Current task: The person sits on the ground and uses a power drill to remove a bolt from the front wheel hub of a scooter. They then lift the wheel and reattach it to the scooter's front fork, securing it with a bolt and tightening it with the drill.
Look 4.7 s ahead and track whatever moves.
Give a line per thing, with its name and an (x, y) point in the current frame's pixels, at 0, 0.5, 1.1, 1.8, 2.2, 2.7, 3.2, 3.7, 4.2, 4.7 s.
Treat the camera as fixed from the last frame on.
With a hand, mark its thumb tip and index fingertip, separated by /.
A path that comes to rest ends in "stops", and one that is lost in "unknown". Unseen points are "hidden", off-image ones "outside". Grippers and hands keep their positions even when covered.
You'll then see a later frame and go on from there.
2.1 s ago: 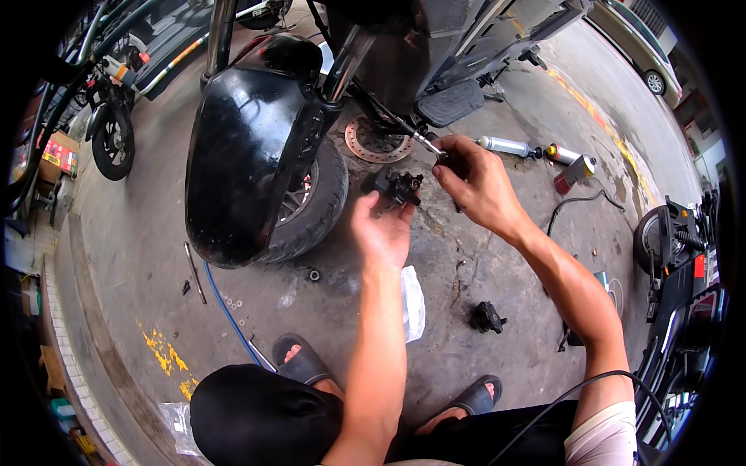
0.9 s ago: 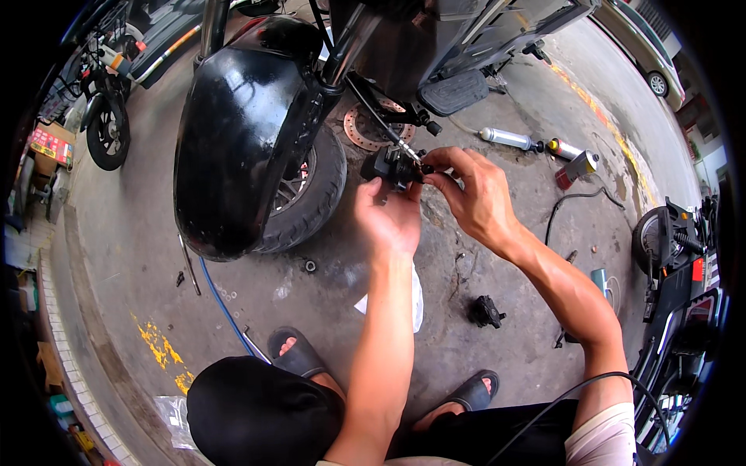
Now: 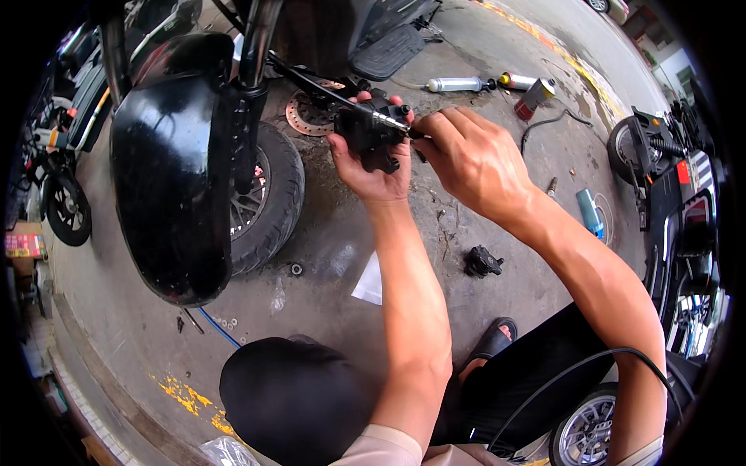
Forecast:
black brake caliper: (371, 128) (376, 133) (371, 141) (352, 160) (350, 162) (346, 163) (346, 164) (355, 160) (323, 190) (323, 197)
black brake hose with metal end fitting: (326, 93) (327, 94) (314, 87) (296, 104) (300, 111) (302, 109) (296, 112) (302, 107) (273, 133) (269, 137)
left hand: (321, 141)/(347, 99) (338, 135)/(362, 105) (335, 141)/(357, 112) (322, 165)/(344, 128) (318, 167)/(341, 130) (318, 167)/(344, 132) (316, 168)/(340, 131) (324, 163)/(343, 130) (303, 197)/(311, 154) (295, 203)/(314, 165)
right hand: (426, 147)/(428, 125) (410, 138)/(433, 138) (427, 153)/(438, 139) (394, 170)/(410, 162) (388, 170)/(408, 165) (374, 161)/(401, 154) (385, 171)/(403, 160) (386, 152)/(412, 156) (484, 151)/(496, 158) (542, 231)/(550, 210)

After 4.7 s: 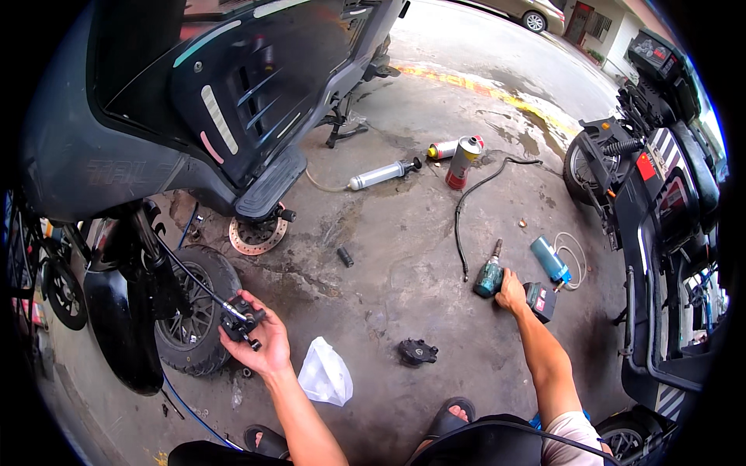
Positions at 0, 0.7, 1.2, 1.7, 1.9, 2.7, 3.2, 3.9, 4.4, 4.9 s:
black brake caliper: (241, 319) (256, 315) (262, 319) (267, 322) stops
black brake hose with metal end fitting: (194, 276) (207, 266) (227, 259) (232, 256) (230, 255) (231, 255) (229, 256) (245, 235) (226, 257) (220, 262)
teal cordless impact drill: (508, 289) (454, 317) (406, 373) (353, 393) (352, 395) (345, 400) (354, 406) (346, 419) (352, 404) (348, 406)
left hand: (219, 326)/(232, 294) (232, 320)/(241, 292) (242, 331)/(243, 302) (248, 333)/(249, 306) (249, 332)/(250, 306) (243, 326)/(251, 304) (246, 330)/(249, 305) (246, 327)/(253, 305) (248, 327)/(255, 304) (250, 334)/(260, 303)
right hand: (500, 295)/(506, 270) (435, 336)/(433, 319) (397, 410)/(379, 387) (356, 426)/(342, 387) (353, 423)/(348, 391) (354, 420)/(347, 386) (362, 428)/(351, 387) (369, 415)/(343, 385) (366, 420)/(356, 381) (361, 415)/(351, 383)

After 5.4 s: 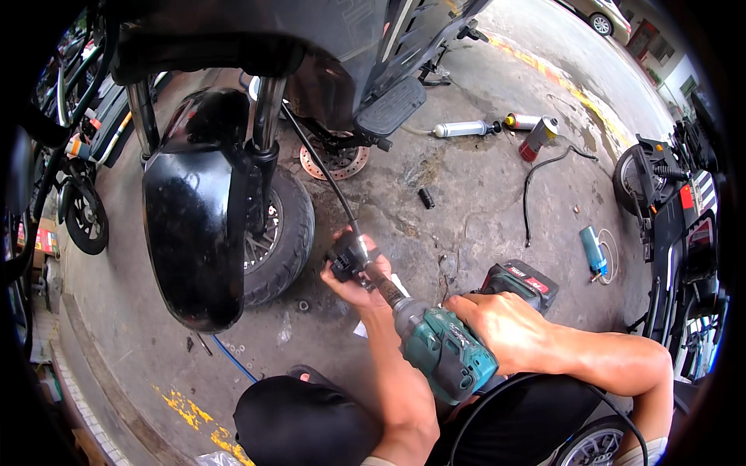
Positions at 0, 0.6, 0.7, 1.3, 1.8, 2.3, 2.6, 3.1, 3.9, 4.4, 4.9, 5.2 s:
black brake caliper: (349, 259) (357, 253) (355, 253) (359, 249) (375, 242) (347, 267) (342, 253) (340, 233) (339, 234) (343, 231) (323, 204) (335, 202)
black brake hose with metal end fitting: (325, 172) (346, 155) (348, 157) (365, 141) (381, 130) (312, 169) (307, 177) (302, 173) (304, 175) (305, 174) (291, 166) (292, 164)
teal cordless impact drill: (449, 349) (458, 346) (459, 345) (459, 346) (493, 329) (535, 310) (570, 242) (559, 262) stops
left hand: (327, 262)/(339, 234) (328, 250)/(342, 227) (328, 251)/(343, 229) (331, 246)/(347, 226) (339, 238)/(357, 221) (321, 259)/(343, 229) (313, 247)/(339, 222) (317, 245)/(330, 236) (326, 249)/(334, 236) (338, 248)/(333, 236) (336, 227)/(333, 209) (343, 218)/(338, 207)
right hand: (474, 347)/(464, 317) (474, 350)/(467, 315) (473, 354)/(468, 318) (484, 344)/(470, 311) (494, 352)/(484, 302) (522, 334)/(509, 298) (547, 238)/(554, 226) (535, 259)/(553, 244) (532, 272)/(545, 257) (527, 320)/(525, 320) (528, 367)/(502, 371) (520, 371)/(500, 368)

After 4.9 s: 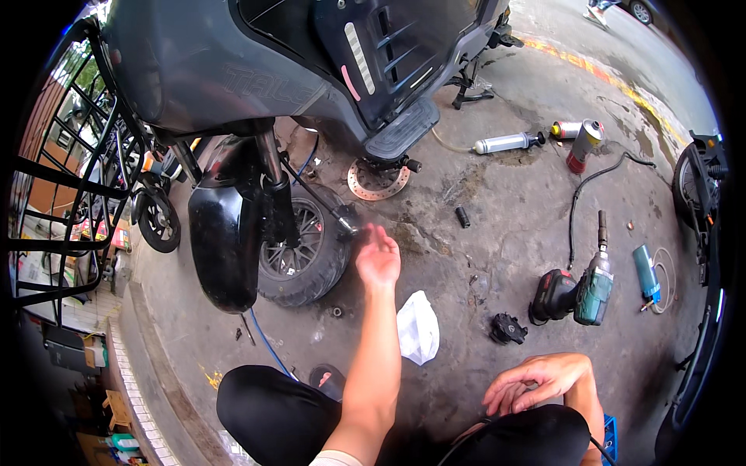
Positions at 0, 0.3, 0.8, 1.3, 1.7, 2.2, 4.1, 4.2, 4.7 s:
scooter wheel with black tire: (294, 245) (294, 245) (294, 245) (294, 245) (294, 245) (294, 245) (210, 301) (216, 306) (224, 317)
left hand: (371, 242)/(370, 226) (380, 234)/(377, 224) (431, 311)/(435, 303) (253, 342)/(252, 343) (254, 314)/(259, 310) (261, 270)/(264, 267) (199, 348)/(193, 317) (204, 360)/(194, 329) (201, 364)/(193, 336)
right hand: (519, 402)/(492, 400) (508, 405)/(489, 397) (496, 382)/(493, 374) (576, 387)/(558, 380) (363, 378)/(370, 361) (349, 355)/(362, 349) (240, 290)/(247, 286) (249, 285)/(262, 275) (265, 286)/(284, 276)

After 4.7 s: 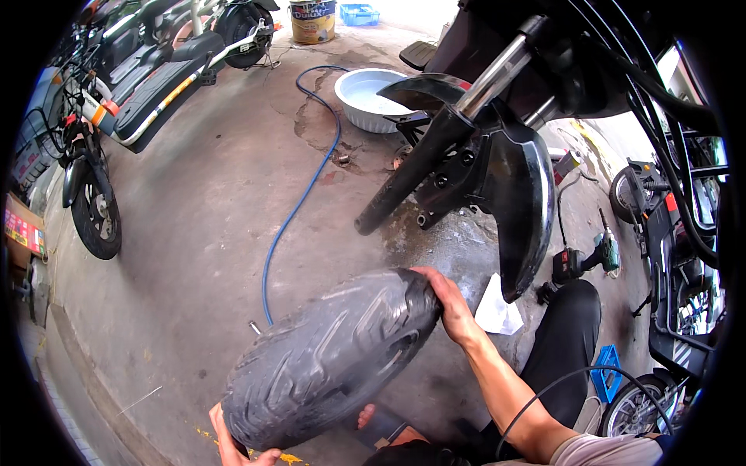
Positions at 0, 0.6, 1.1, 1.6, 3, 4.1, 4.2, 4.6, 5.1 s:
scooter wheel with black tire: (332, 355) (434, 346) (436, 336) (435, 332) (407, 278) (402, 234) (403, 235) (401, 234) (391, 217)
left hand: (275, 445)/(230, 405) (348, 232)/(367, 241) (348, 266)/(331, 248) (364, 326)/(355, 307) (345, 329)/(346, 334) (365, 319)/(385, 307) (368, 321)/(389, 310) (347, 339)/(353, 333) (330, 191)/(331, 187)
right hand: (430, 282)/(408, 272) (458, 446)/(512, 387) (455, 447)/(507, 388) (472, 453)/(495, 380) (463, 316)/(493, 260) (489, 229)/(487, 203) (501, 229)/(490, 206) (532, 232)/(505, 211) (486, 310)/(524, 263)

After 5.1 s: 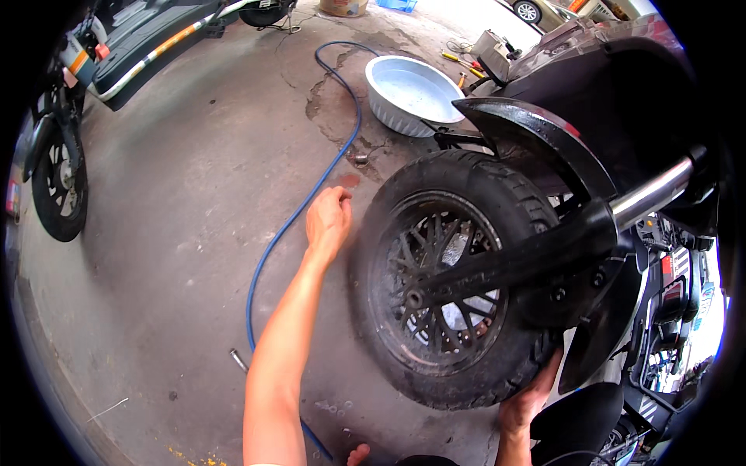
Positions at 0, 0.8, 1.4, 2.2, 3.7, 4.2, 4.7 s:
scooter wheel with black tire: (449, 282) (450, 267) (434, 281) stops
small metal axle spacer: (360, 158) (338, 216) (406, 406) hidden hidden hidden hidden
left hand: (345, 200)/(346, 195) (347, 214)/(338, 211) (405, 405)/(397, 397) (427, 352)/(430, 338) (403, 281)/(397, 260) (402, 284)/(396, 262) (423, 277)/(410, 246)
right hand: (525, 393)/(556, 335) (514, 397)/(552, 347) (457, 363)/(455, 355) (477, 342)/(479, 337) (472, 342)/(471, 328) (480, 339)/(477, 331) (493, 322)/(488, 318)

